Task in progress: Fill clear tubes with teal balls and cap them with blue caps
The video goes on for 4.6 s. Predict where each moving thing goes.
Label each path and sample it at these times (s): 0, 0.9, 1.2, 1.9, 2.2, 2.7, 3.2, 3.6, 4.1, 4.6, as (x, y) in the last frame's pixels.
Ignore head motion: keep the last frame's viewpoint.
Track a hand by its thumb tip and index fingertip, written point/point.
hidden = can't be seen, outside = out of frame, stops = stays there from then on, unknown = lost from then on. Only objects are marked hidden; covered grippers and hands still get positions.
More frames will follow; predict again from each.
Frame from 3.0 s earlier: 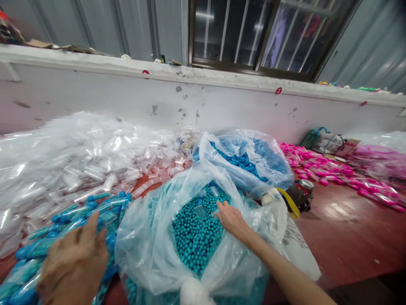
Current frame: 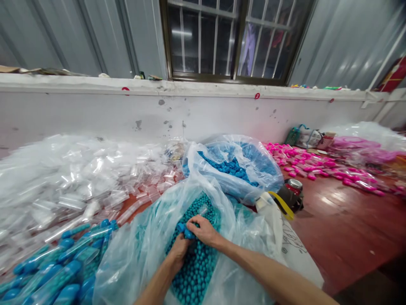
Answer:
blue cap: hidden hidden hidden hidden hidden hidden (200, 255) (190, 251) (186, 257) (181, 263)
left hand: (198, 236)/(199, 230) (189, 280)/(199, 260) (189, 270)/(195, 250) (186, 263)/(190, 254) (184, 259)/(185, 258) (189, 261)/(185, 267) (189, 265)/(189, 263) (189, 264)/(190, 252) (186, 265)/(190, 247) (185, 262)/(185, 252)
right hand: (189, 223)/(186, 226) (194, 222)/(193, 225) (170, 248)/(167, 249) (218, 265)/(210, 258) (212, 254)/(214, 253) (211, 249)/(210, 251) (204, 257)/(197, 256) (194, 253)/(188, 252) (196, 259)/(186, 258) (192, 265)/(183, 269)

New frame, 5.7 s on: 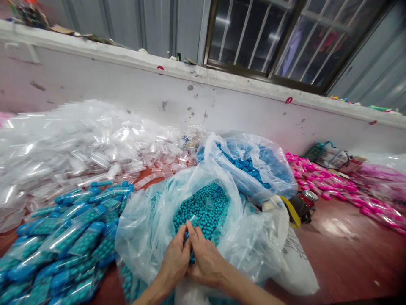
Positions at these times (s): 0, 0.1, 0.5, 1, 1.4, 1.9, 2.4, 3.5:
clear plastic tube: (190, 230) (180, 234) hidden hidden hidden hidden hidden hidden
blue cap: (187, 236) (181, 230) hidden hidden hidden hidden hidden hidden
blue cap: hidden hidden hidden hidden hidden (207, 219) (203, 218) (193, 222)
left hand: (192, 235)/(195, 233) (181, 233)/(183, 225) (128, 220)/(130, 205) (199, 207)/(209, 201) (195, 215)/(195, 210) (193, 231)/(193, 224) (192, 226)/(193, 226) (197, 224)/(194, 214)
right hand: (184, 270)/(186, 223) (186, 255)/(186, 216) (219, 194)/(212, 189) (217, 211)/(214, 214) (218, 210)/(219, 210) (212, 225)/(205, 214) (208, 221)/(204, 218) (199, 221)/(195, 228)

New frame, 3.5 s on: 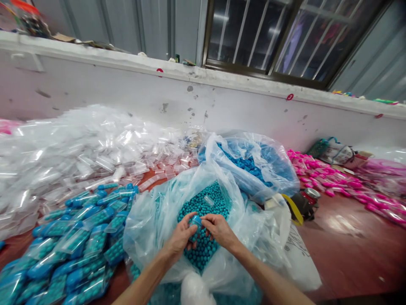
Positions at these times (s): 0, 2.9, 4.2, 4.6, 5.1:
right hand: (202, 220)/(199, 227) (260, 203)/(254, 202) (195, 175)/(193, 173) (194, 194)/(191, 188) (210, 228)/(207, 216)

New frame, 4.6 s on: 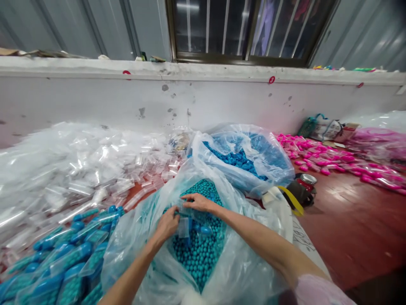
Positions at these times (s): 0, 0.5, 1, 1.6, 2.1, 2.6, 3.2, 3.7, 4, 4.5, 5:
clear plastic tube: hidden hidden hidden hidden (184, 250) (184, 254) (191, 247) (194, 255) (192, 244) hidden hidden
left hand: (177, 214)/(181, 211) (186, 248)/(192, 231) (170, 236)/(173, 218) (192, 260)/(200, 251) (186, 260)/(189, 253) (186, 259)/(188, 249) (195, 254)/(191, 233) (197, 263)/(195, 250) (197, 250)/(190, 237) (186, 260)/(190, 249) (203, 242)/(204, 231)
right hand: (185, 205)/(181, 199) (205, 241)/(201, 227) (210, 230)/(206, 224) (204, 225)/(194, 223) (210, 215)/(204, 210) (207, 240)/(204, 236) (200, 260)/(200, 257) (198, 258)/(188, 252) (197, 246)/(200, 245) (208, 217)/(203, 220) (198, 219)/(196, 225)

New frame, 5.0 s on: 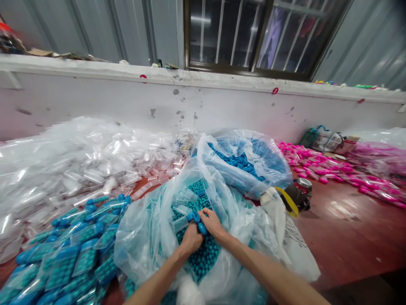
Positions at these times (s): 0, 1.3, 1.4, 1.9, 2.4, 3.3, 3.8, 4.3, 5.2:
clear plastic tube: hidden (192, 233) (189, 233) (185, 236) (184, 238) (189, 237) (189, 243) (188, 243) hidden
blue cap: hidden hidden hidden hidden (207, 223) (193, 231) (193, 236) (189, 235) hidden
left hand: (203, 233)/(204, 224) (195, 237)/(197, 232) (194, 234)/(194, 231) (191, 232)/(188, 231) (192, 237)/(190, 232) (195, 237)/(193, 224) (195, 240)/(194, 232) (192, 239)/(192, 227) (93, 232)/(79, 218)
right hand: (199, 211)/(197, 217) (206, 238)/(206, 238) (205, 244)/(207, 241) (204, 233)/(202, 227) (204, 232)/(199, 222) (197, 230)/(192, 233) (200, 238)/(195, 232) (184, 268)/(186, 229) (177, 218)/(178, 217)

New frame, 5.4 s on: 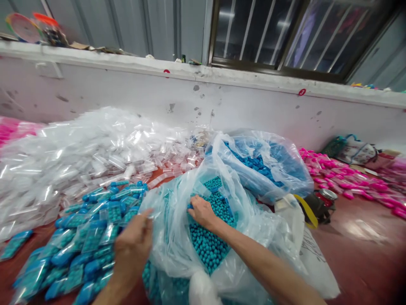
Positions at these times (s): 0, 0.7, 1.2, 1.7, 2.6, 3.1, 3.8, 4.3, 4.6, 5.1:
clear plastic tube: hidden (202, 220) (203, 220) (205, 225) (204, 230) (208, 245) (205, 238) (197, 237) hidden hidden
blue cap: hidden hidden (217, 220) (209, 220) (207, 224) (212, 241) (205, 227) (194, 227) hidden hidden
left hand: (153, 221)/(153, 210) (208, 225)/(206, 219) (209, 222)/(206, 219) (212, 226)/(209, 218) (211, 225)/(208, 222) (216, 242)/(216, 236) (210, 230)/(209, 223) (197, 229)/(199, 223) (128, 209)/(121, 193) (207, 208)/(213, 204)
right hand: (192, 207)/(192, 205) (219, 224)/(217, 225) (219, 220)/(212, 217) (213, 221)/(209, 228) (215, 233)/(208, 225) (219, 247)/(212, 228) (200, 249)/(204, 220) (195, 255)/(196, 223) (222, 199)/(213, 195) (216, 207)/(213, 206)

